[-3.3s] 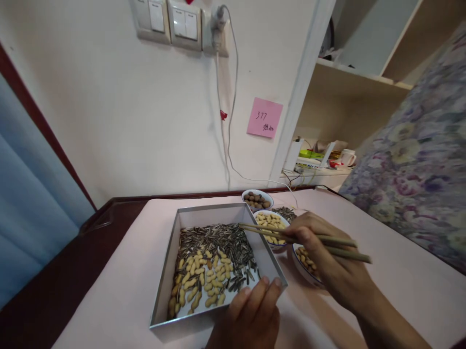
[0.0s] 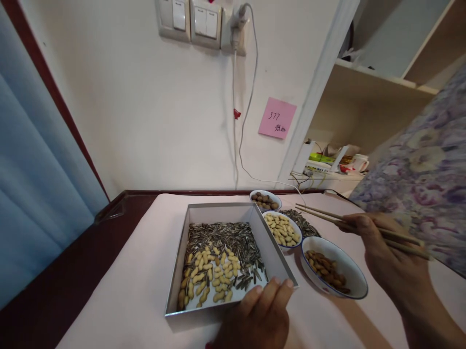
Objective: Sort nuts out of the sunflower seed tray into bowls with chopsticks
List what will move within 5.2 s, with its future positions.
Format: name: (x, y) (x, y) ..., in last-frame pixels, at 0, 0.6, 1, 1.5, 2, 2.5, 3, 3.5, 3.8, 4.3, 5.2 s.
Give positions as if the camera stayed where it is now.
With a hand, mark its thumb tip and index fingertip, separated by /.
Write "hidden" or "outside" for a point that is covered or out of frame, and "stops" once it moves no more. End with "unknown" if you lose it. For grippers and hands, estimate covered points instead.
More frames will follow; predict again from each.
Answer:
pair of wooden chopsticks: (360, 228) (257, 237) (247, 233) (275, 240) (246, 232) (254, 232) (367, 228) (334, 228) (268, 237) (252, 234) (361, 230)
right hand: (358, 213)/(345, 220) (253, 227)/(256, 244) (245, 225)/(252, 242) (270, 230)/(269, 249) (241, 223)/(248, 240) (252, 223)/(254, 240) (364, 214)/(352, 219) (329, 216)/(314, 222) (264, 226)/(263, 243) (248, 223)/(254, 241) (359, 216)/(347, 223)

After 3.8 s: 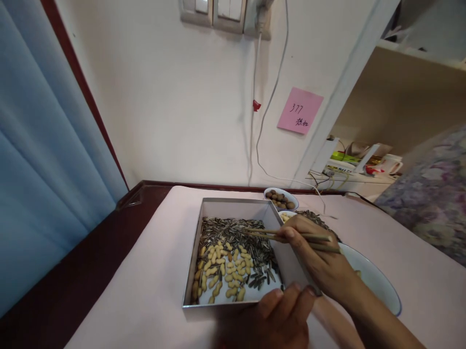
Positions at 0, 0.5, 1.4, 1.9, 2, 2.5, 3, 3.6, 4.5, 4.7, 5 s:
pair of wooden chopsticks: (290, 238) (270, 233) (401, 239) (318, 245) (301, 241) (280, 231) (395, 245) (367, 243) (269, 223) (280, 226) (375, 234)
right hand: (286, 226)/(283, 243) (266, 221)/(271, 240) (402, 223)/(383, 230) (310, 232)/(302, 245) (293, 229)/(291, 245) (275, 221)/(280, 239) (393, 231)/(367, 235) (357, 228)/(337, 232) (263, 213)/(266, 228) (278, 215)/(273, 230) (373, 220)/(350, 223)

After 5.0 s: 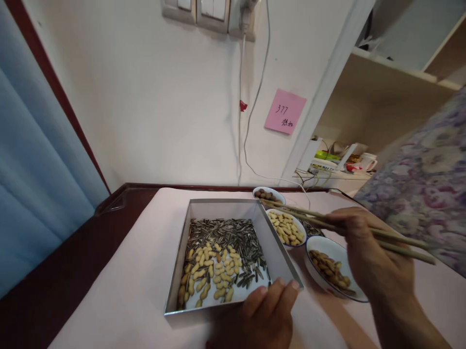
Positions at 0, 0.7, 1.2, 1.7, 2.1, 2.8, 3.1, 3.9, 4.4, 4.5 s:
pair of wooden chopsticks: (349, 228) (331, 239) (262, 231) (261, 232) (350, 242) (324, 227) (263, 226) (305, 214) (365, 197) (370, 197)
right hand: (348, 215)/(329, 219) (327, 226)/(312, 232) (257, 222)/(259, 237) (258, 223)/(259, 239) (336, 228)/(319, 231) (311, 213)/(299, 222) (254, 215)/(262, 233) (299, 200)/(291, 215) (358, 181)/(346, 193) (361, 180)/(343, 189)

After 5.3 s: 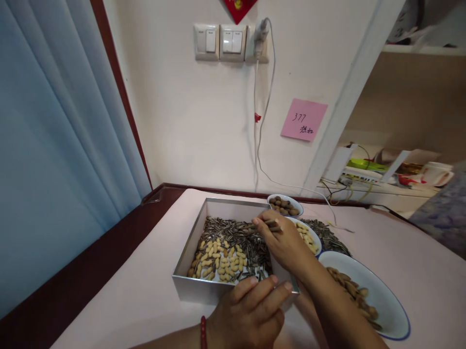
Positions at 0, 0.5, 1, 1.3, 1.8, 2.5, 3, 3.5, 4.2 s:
pair of wooden chopsticks: (265, 224) (266, 226) (368, 206) (374, 203) (272, 224) (268, 226) (357, 212) (351, 209) (270, 224)
left hand: (282, 311)/(283, 314) (282, 312)/(284, 315) (282, 314)/(282, 313) (282, 312)/(283, 311) (281, 313)/(287, 310) (282, 313)/(289, 307) (283, 313)/(285, 308) (282, 312)/(287, 308) (281, 311)/(290, 307)
right hand: (256, 217)/(260, 231) (258, 216)/(264, 232) (357, 190)/(351, 207) (364, 185)/(354, 196) (263, 215)/(267, 231) (262, 215)/(267, 232) (339, 195)/(333, 208) (333, 195)/(321, 202) (262, 216)/(267, 230)

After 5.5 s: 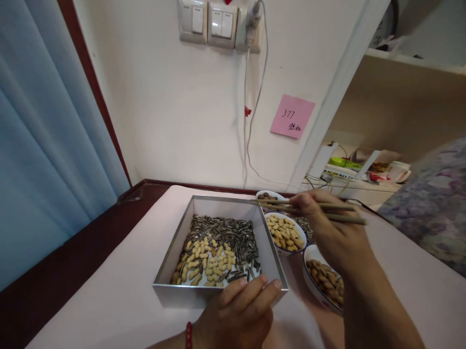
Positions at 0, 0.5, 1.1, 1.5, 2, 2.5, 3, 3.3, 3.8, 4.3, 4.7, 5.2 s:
pair of wooden chopsticks: (309, 208) (259, 220) (276, 216) (353, 202) (286, 214) (257, 223) (306, 210) (355, 203) (248, 219) (246, 221) (247, 221) (299, 224)
right hand: (298, 194)/(290, 206) (251, 211)/(254, 225) (269, 205)/(270, 220) (344, 187)/(336, 198) (279, 201)/(275, 214) (248, 215)/(252, 228) (295, 197)/(291, 209) (345, 183)/(338, 198) (240, 208)/(244, 223) (240, 209)/(246, 224) (240, 211)/(246, 225) (292, 211)/(287, 222)

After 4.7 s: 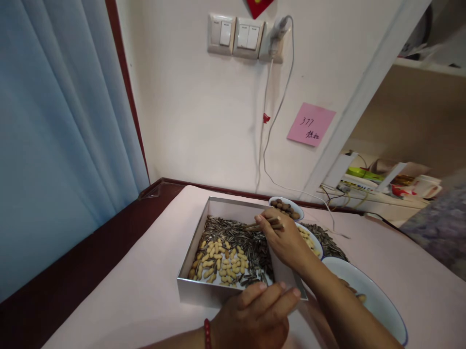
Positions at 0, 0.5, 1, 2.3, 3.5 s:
pair of wooden chopsticks: (265, 225) (322, 232) (403, 250) (263, 226) (383, 251)
left hand: (285, 316)/(291, 310) (285, 317)/(287, 314) (288, 322)/(286, 318) (286, 317)/(292, 309) (284, 317)/(287, 313)
right hand: (258, 214)/(263, 229) (315, 219)/(307, 230) (394, 232)/(382, 240) (256, 217)/(259, 230) (378, 240)/(373, 248)

